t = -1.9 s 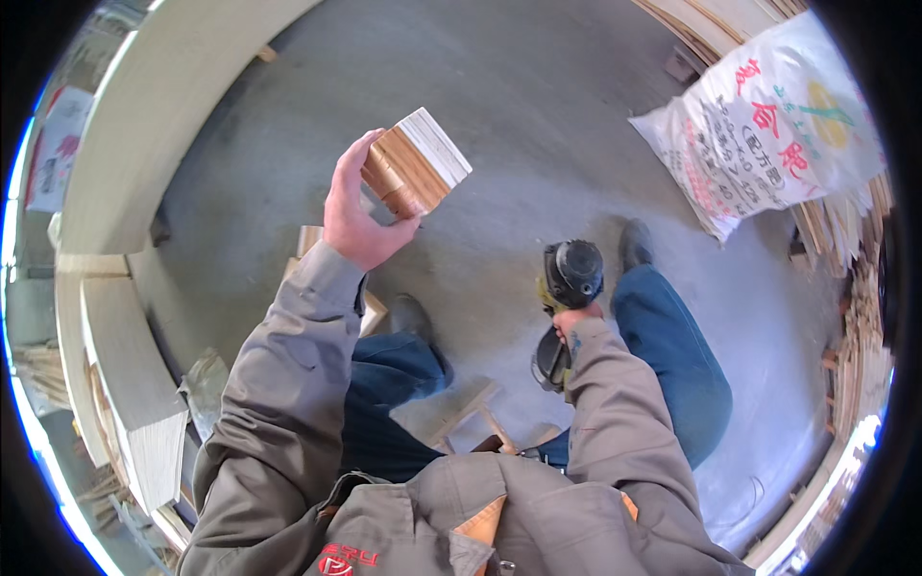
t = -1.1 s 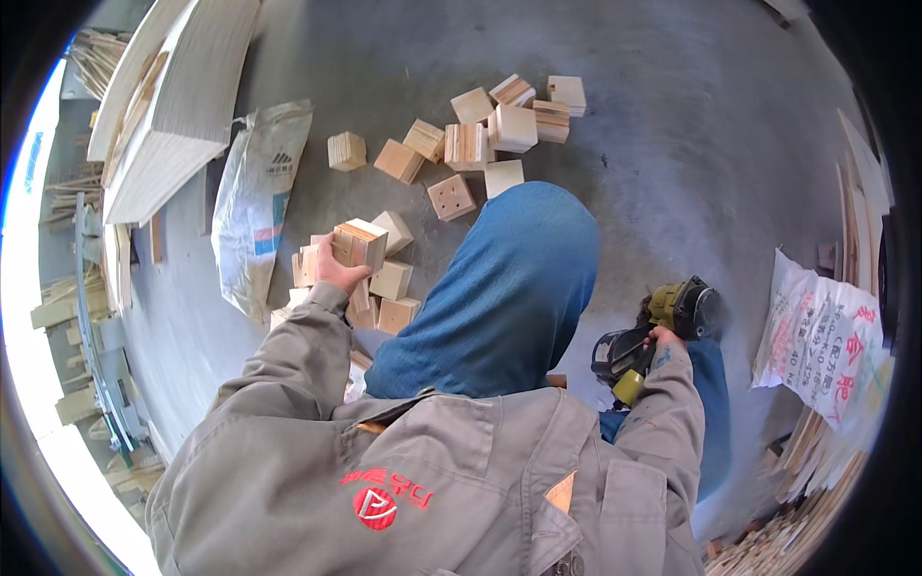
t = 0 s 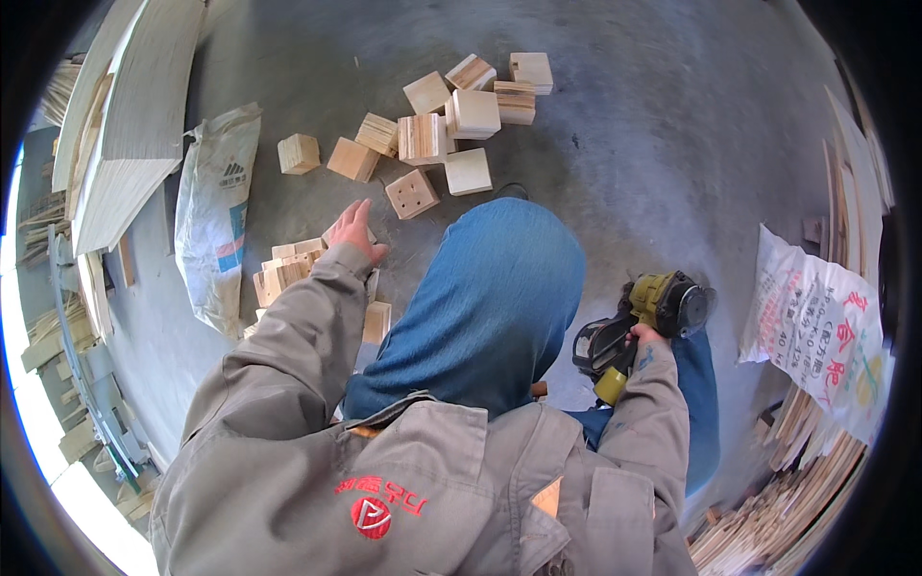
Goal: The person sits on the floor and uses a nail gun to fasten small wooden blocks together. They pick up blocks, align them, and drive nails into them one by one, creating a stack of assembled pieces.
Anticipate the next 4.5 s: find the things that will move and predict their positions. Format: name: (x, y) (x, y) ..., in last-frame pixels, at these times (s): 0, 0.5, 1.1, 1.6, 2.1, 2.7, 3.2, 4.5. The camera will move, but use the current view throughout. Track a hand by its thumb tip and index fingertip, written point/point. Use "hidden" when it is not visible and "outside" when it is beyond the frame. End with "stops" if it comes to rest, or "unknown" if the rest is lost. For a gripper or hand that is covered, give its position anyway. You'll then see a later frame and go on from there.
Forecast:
yellow and black coil nail gun: (647, 320) (650, 329) (649, 323) (642, 318) (644, 321) (646, 316) (644, 307) (657, 261)
layered wooden block with nail holes: (412, 193) (417, 195) (433, 197) (559, 150) (586, 181) (597, 199) stops
left hand: (380, 248)/(366, 200) (410, 222)/(399, 176) (410, 203)/(419, 198) (536, 157)/(546, 133) (574, 195)/(574, 157) (560, 197)/(556, 172) (563, 113)/(559, 99) (679, 45)/(652, 31)
right hand: (633, 327)/(633, 328) (637, 338)/(637, 338) (635, 334)/(635, 335) (629, 331)/(631, 331) (628, 335)/(630, 336) (630, 332)/(632, 330) (627, 319)/(628, 319) (636, 283)/(634, 289)

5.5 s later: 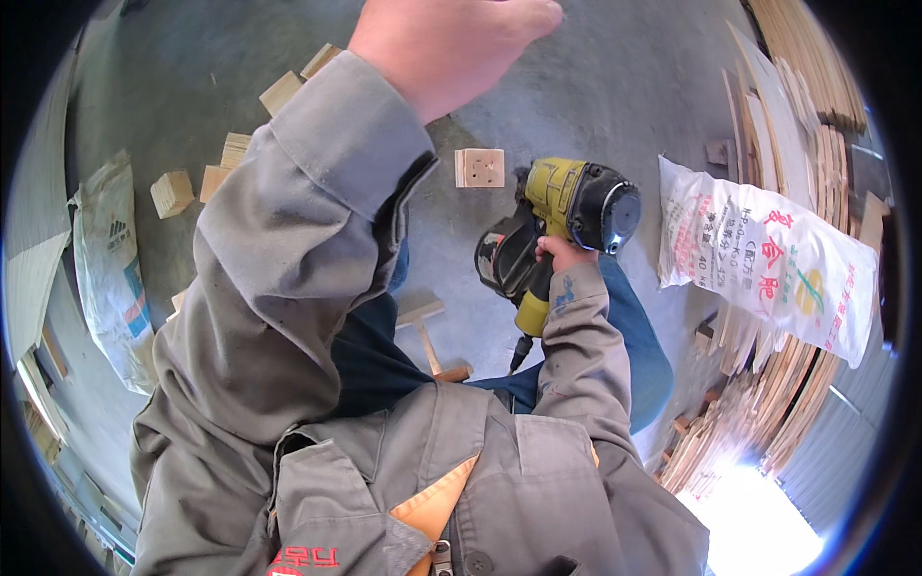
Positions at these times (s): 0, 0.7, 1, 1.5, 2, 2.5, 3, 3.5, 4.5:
yellow and black coil nail gun: (559, 223) (551, 261) (540, 259) (566, 274) (568, 275) (568, 276) (566, 274) (565, 266) (561, 210)
layered wooden block with nail holes: (480, 168) (480, 168) (480, 168) (486, 170) (484, 133) (484, 137) (480, 166) (490, 160) (490, 160)
left hand: (549, 8)/(510, 0) (514, 101)/(490, 66) (460, 170)/(463, 138) (469, 195)/(482, 156) (474, 151)/(469, 115) (475, 147)/(458, 126) (462, 178)/(451, 181) (488, 111)/(481, 109) (570, 8)/outside
right hand: (541, 239)/(542, 239) (530, 275)/(533, 275) (524, 277)/(528, 271) (547, 289)/(548, 286) (550, 291)/(552, 290) (550, 291)/(551, 290) (549, 290)/(550, 290) (545, 281)/(546, 282) (544, 236)/(543, 242)

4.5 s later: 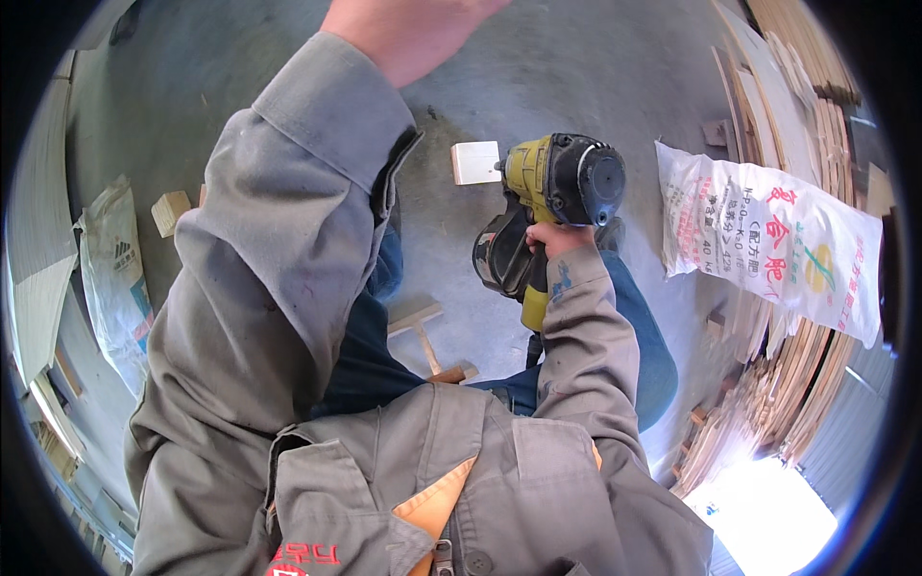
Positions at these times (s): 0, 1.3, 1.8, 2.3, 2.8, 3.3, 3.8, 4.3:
yellow and black coil nail gun: (547, 202) (554, 250) (551, 253) (552, 259) (552, 260) (553, 251) (547, 259) (545, 257)
layered wooden block with nail holes: (475, 163) (475, 163) (475, 163) (470, 153) (465, 150) outside (178, 357) (258, 366)
left hand: outside (479, 6)/outside (434, 108)/(428, 74) (442, 178)/(455, 124) (442, 169)/(449, 131) (312, 11)/outside (193, 375)/(167, 358) (276, 383)/(241, 366)
right hand: (531, 230)/(532, 235) (538, 271)/(539, 269) (535, 273)/(535, 272) (534, 278)/(536, 277) (535, 279)/(537, 279) (538, 267)/(540, 263) (537, 260)/(537, 267) (522, 269)/(522, 273)

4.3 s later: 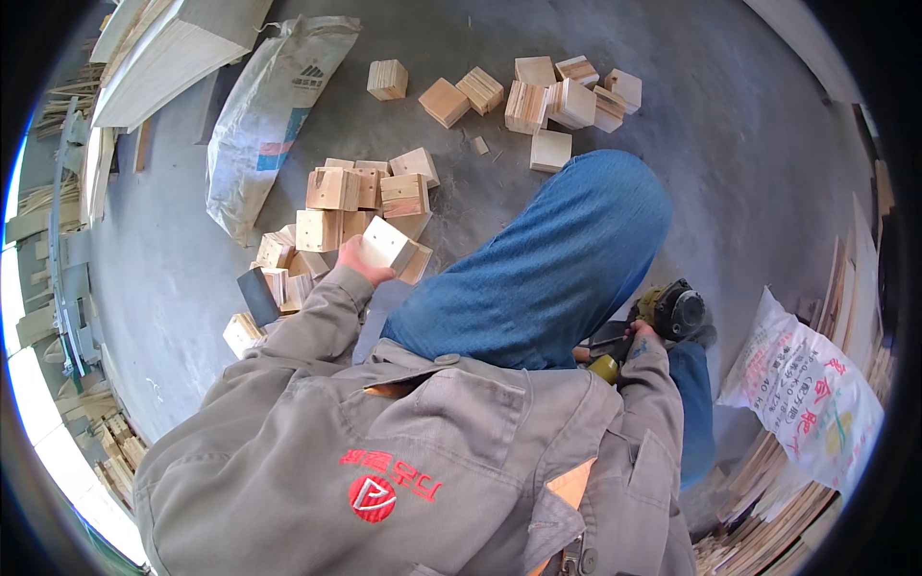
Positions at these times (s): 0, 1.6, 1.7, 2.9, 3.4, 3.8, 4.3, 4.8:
yellow and black coil nail gun: (655, 321) (653, 323) (653, 323) (650, 321) (643, 322) (637, 324) (635, 327) (629, 315)
layered wooden block with white and tan faces: (527, 107) (527, 107) (527, 107) (527, 107) (527, 107) (529, 103) (505, 108) (613, 125)
left hand: (391, 273)/(363, 238) (404, 259)/(372, 228) (404, 259)/(372, 229) (402, 258)/(371, 227) (448, 192)/(424, 156) (533, 126)/(504, 79) (501, 102)/(472, 74) (603, 120)/(591, 90)
right hand: (633, 321)/(632, 324) (631, 326)/(629, 327) (631, 326)/(629, 327) (625, 325)/(624, 328) (624, 326)/(624, 326) (618, 330)/(620, 330) (616, 330)/(617, 329) (609, 322)/(606, 326)

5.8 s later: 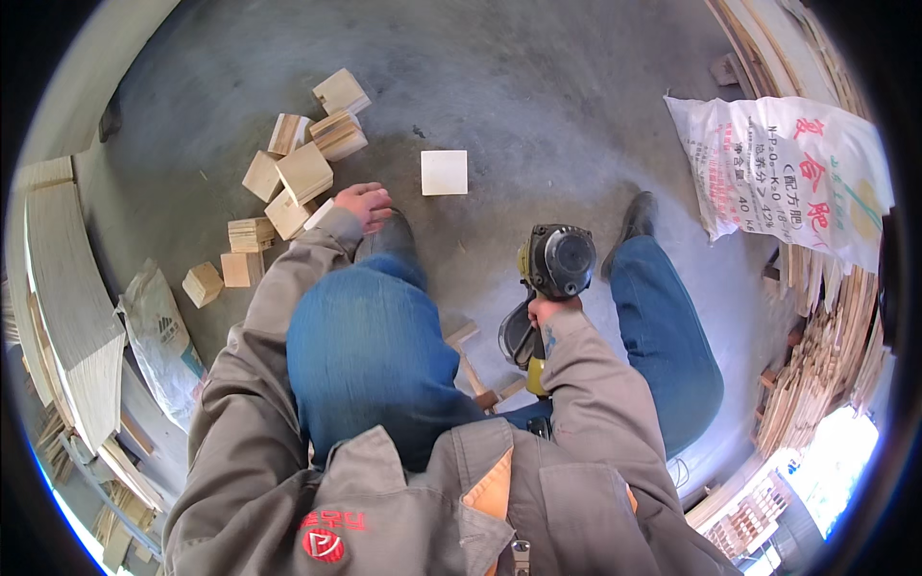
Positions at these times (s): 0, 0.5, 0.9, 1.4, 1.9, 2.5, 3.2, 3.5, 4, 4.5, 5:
yellow and black coil nail gun: (547, 281) (549, 267) (550, 266) (557, 232) (499, 191) (494, 178) (572, 221) (565, 259) (554, 259) (563, 268) (565, 269)
layered wooden block with white and tan faces: (444, 173) (444, 173) (444, 173) (444, 173) (444, 173) (444, 173) (444, 173) (444, 173) (444, 173) (452, 164) (432, 138)
left hand: (382, 190)/(379, 182) (266, 233)/(282, 153) (525, 293)/(516, 209) (571, 377)/(577, 354) (576, 366)/(580, 342) (566, 381)/(570, 351) (535, 337)/(544, 307) (484, 314)/(490, 286) (437, 226)/(428, 183) (439, 193)/(432, 148) (431, 153)/(406, 127)
right hand: (534, 310)/(535, 313) (530, 292)/(533, 296) (531, 294)/(535, 295) (539, 284)/(548, 289) (494, 230)/(497, 227) (482, 211)/(486, 213) (548, 286)/(552, 285) (546, 283)/(551, 283) (539, 284)/(543, 285) (546, 292)/(550, 290) (547, 293)/(551, 291)

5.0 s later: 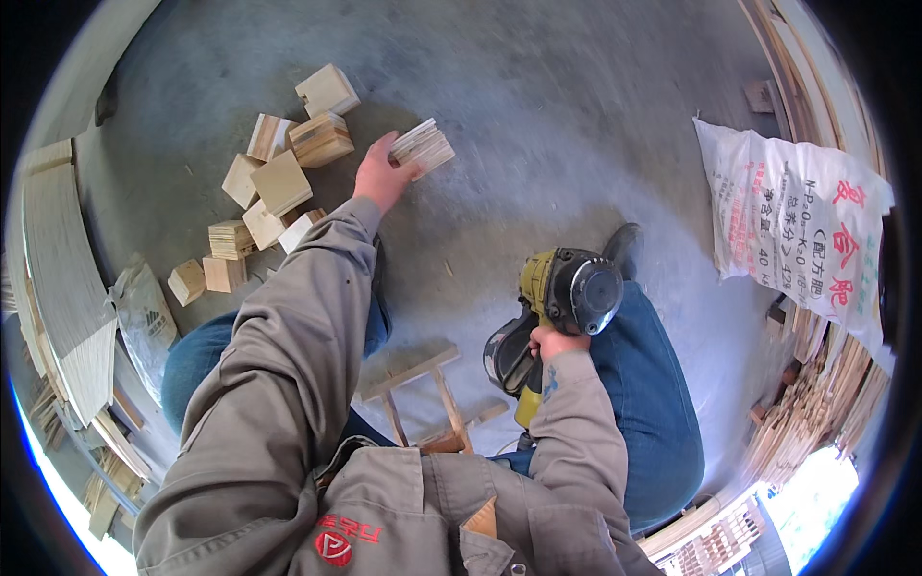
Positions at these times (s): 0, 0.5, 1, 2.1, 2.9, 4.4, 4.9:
yellow and black coil nail gun: (556, 310) (559, 311) (559, 312) (554, 286) (536, 242) (576, 300) (578, 292)
layered wooden block with white and tan faces: (422, 150) (429, 149) (457, 177) stops
left hand: (419, 168)/(394, 134) (423, 173)/(395, 139) (426, 178)/(413, 159) (291, 193)/(296, 81) (59, 109)/(87, 77) (164, 59)/(180, 31) (353, 134)/(338, 90)
right hand: (534, 333)/(539, 331) (534, 336)/(539, 333) (535, 334)/(539, 334) (530, 313)/(533, 315) (516, 281)/(520, 276) (555, 322)/(559, 323) (552, 314)/(554, 318)

